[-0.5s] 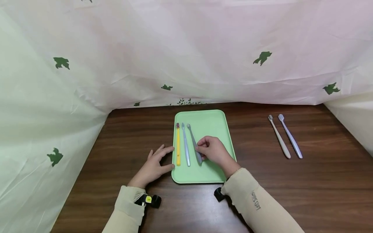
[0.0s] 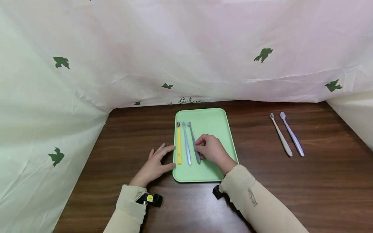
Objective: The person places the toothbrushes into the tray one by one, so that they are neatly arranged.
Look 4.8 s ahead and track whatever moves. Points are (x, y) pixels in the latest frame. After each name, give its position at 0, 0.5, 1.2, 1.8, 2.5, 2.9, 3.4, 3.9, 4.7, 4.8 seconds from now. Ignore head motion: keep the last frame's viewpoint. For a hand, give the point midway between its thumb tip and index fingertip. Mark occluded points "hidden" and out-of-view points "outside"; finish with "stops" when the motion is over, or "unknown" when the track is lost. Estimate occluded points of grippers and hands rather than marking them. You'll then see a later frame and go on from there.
right hand: (197, 148) (198, 149) (204, 148) (222, 148) (242, 146) (250, 144) (264, 138) (279, 133) (297, 132) (298, 133)

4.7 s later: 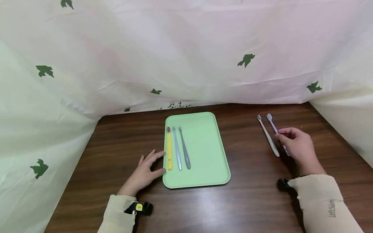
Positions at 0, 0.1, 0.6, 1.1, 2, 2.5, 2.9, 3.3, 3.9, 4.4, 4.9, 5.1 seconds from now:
lavender-blue toothbrush: (279, 135) (279, 135) (279, 135) (278, 135) (268, 129) (247, 133) (226, 137) (211, 141) (200, 142) (195, 143) stops
right hand: (282, 133) (284, 133) (289, 138) (288, 141) (275, 136) (255, 139) (234, 144) (218, 148) (207, 149) (200, 150) (199, 153) (200, 154)

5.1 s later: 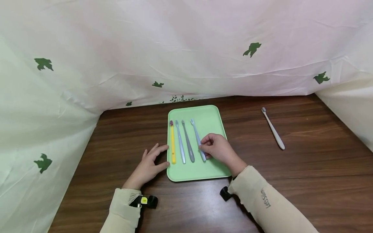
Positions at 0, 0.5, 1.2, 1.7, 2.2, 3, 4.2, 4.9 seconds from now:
right hand: (203, 148) (202, 148) (217, 142) (251, 132) (269, 126) (283, 131) (282, 135) (279, 136)

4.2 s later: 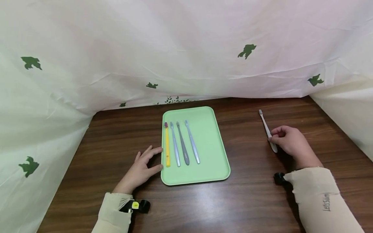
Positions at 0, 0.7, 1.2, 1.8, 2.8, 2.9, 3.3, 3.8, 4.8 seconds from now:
off-white toothbrush: (268, 131) (268, 131) (268, 131) (268, 131) (263, 130) (262, 129) (257, 129) (252, 130) (245, 130)
right hand: (276, 137) (274, 138) (274, 139) (275, 139) (269, 137) (268, 137) (264, 137) (258, 138) (251, 139)

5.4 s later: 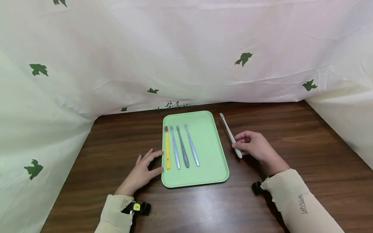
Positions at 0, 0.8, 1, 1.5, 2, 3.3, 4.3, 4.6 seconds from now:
off-white toothbrush: (231, 135) (214, 138) (210, 138) (204, 138) (199, 142) stops
right hand: (237, 144) (221, 145) (217, 146) (210, 145) (205, 149) (223, 148) (258, 146) (260, 146)

